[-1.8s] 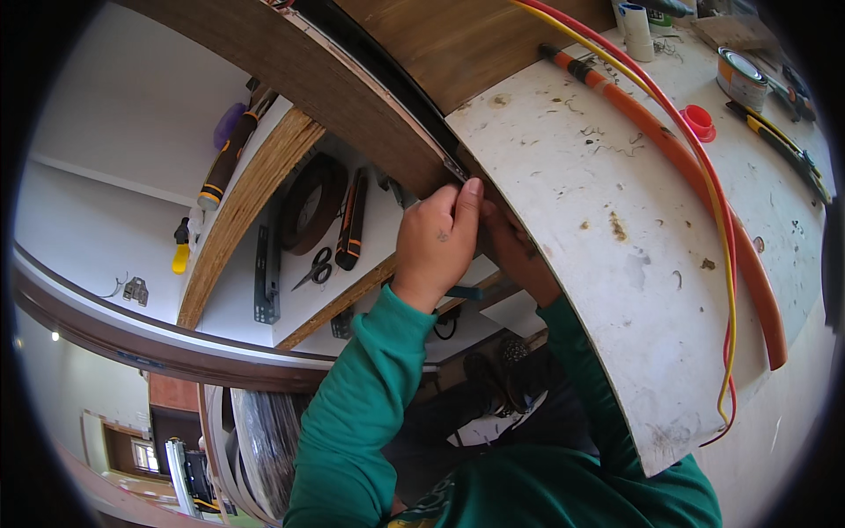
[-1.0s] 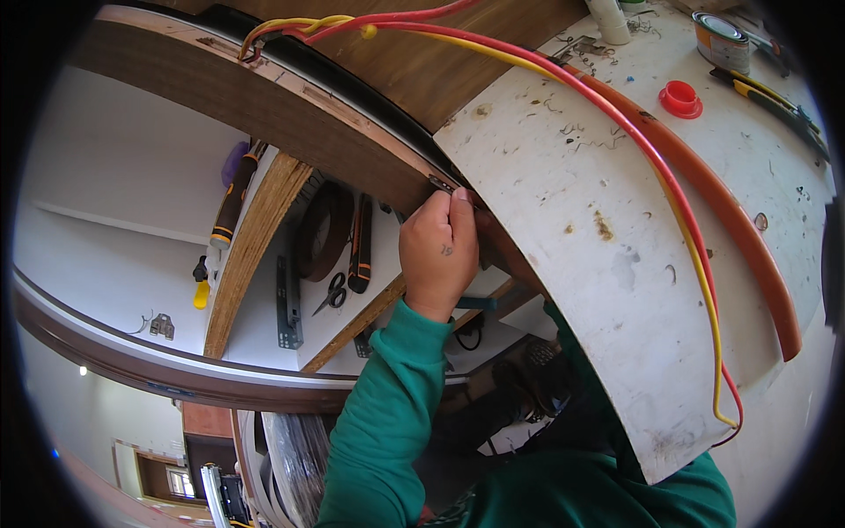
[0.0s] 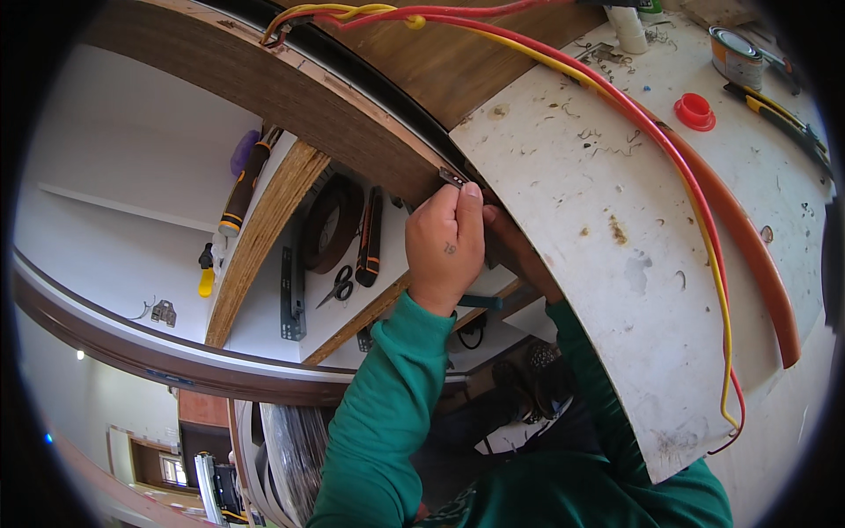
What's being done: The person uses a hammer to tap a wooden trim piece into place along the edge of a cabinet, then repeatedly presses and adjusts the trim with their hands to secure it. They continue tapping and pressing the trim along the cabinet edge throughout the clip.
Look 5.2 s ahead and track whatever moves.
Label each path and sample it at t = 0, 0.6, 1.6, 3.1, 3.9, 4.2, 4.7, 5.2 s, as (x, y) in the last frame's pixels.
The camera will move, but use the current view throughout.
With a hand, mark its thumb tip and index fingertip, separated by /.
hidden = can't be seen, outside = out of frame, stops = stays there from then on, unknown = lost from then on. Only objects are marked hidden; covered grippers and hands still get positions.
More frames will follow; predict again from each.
small dark folded sandpaper strip: (453, 177) (450, 173) hidden (499, 361) (503, 363) (505, 364) (502, 368) (509, 364)
left hand: (473, 186)/(475, 213) (471, 180)/(473, 205) (448, 181)/(451, 197) (436, 168)/(437, 165) (448, 167)/(444, 164) (447, 180)/(445, 179) (447, 188)/(444, 186) (443, 177)/(435, 173)
right hand: (490, 214)/(490, 191) (482, 209)/(484, 191) (485, 202)/(487, 186) (511, 368)/(513, 364) unknown

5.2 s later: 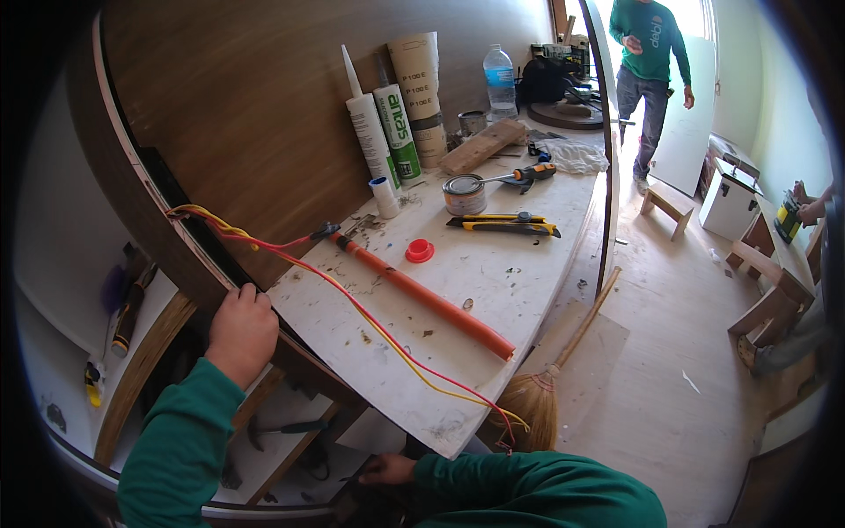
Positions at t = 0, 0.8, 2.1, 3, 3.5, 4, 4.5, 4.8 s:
left hand: (264, 325)/(258, 323) (257, 324)/(254, 323) (252, 328)/(258, 321) (256, 323)/(259, 322) (246, 320)/(258, 316) (255, 318)/(256, 318) (258, 319)/(261, 318) (260, 314)/(261, 314)

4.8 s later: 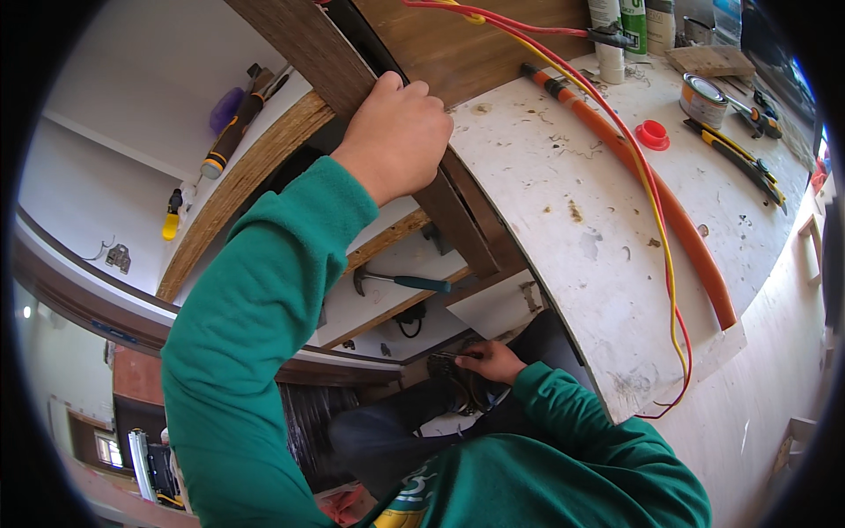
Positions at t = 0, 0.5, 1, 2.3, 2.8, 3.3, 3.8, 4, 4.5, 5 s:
small dark folded sandpaper strip: (462, 354) (465, 354) hidden (379, 357) (394, 392) (411, 398) (419, 387) stops
left hand: (421, 142)/(421, 143) (438, 163)/(422, 167) (526, 469)/(529, 453) (388, 361)/(391, 349) (411, 394)/(409, 392) (422, 395)/(418, 395) (431, 388)/(429, 392) (434, 387)/(431, 392) stops
right hand: (457, 361)/(461, 356) (458, 361)/(463, 355) (466, 361)/(472, 356) (410, 356)/(414, 346) (425, 172)/(435, 150) (435, 156)/(436, 137) (480, 114)/(480, 105) (488, 102)/(488, 94) (489, 91)/(489, 91) (496, 82)/(490, 81)

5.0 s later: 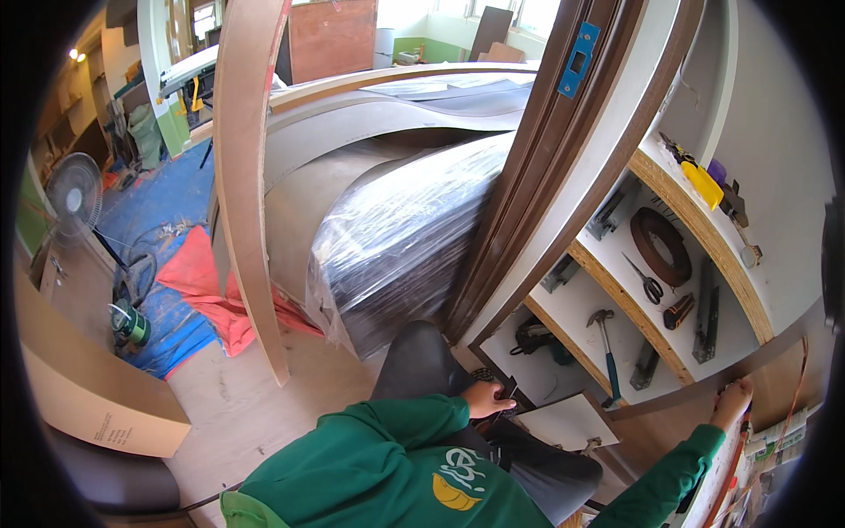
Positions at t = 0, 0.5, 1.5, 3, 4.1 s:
small dark folded sandpaper strip: (507, 391) (507, 387) (509, 390) (489, 388) (492, 387)
left hand: (515, 405)/(501, 400) (514, 403)/(500, 397) (516, 405)/(502, 399) (498, 400)/(486, 394) (498, 399)/(483, 394)

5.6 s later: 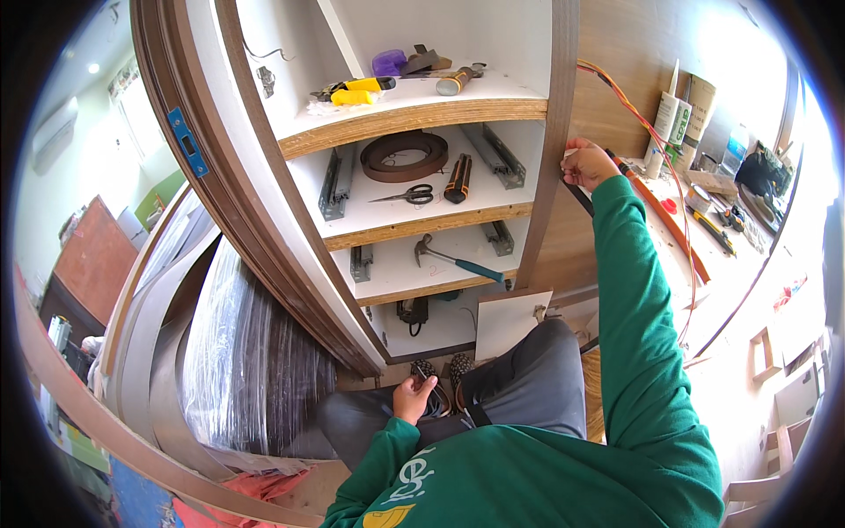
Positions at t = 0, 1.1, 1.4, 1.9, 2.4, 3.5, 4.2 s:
right hand: (562, 163)/(563, 148) (566, 163)/(565, 162) (566, 158)/(567, 162) (564, 163)/(564, 163) (564, 166)/(566, 163) (566, 156)/(568, 162) (545, 216)/(547, 211)

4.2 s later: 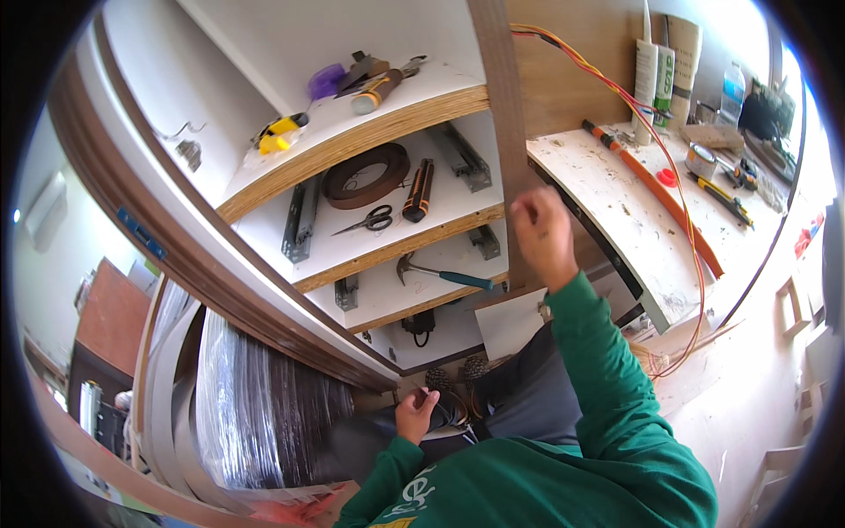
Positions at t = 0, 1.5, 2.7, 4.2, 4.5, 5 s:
small dark folded sandpaper strip: (421, 395) (513, 246) (533, 270) (557, 241) (560, 245) (554, 250)
left hand: (435, 392)/(429, 394) (464, 185)/(446, 169) (470, 188)/(455, 171) (487, 188)/(465, 172) stops
right hand: (519, 216)/(521, 210) (517, 251)/(516, 237) (527, 271)/(525, 265) (544, 252)/(544, 249) (544, 256)/(544, 256) (539, 261)/(537, 254)

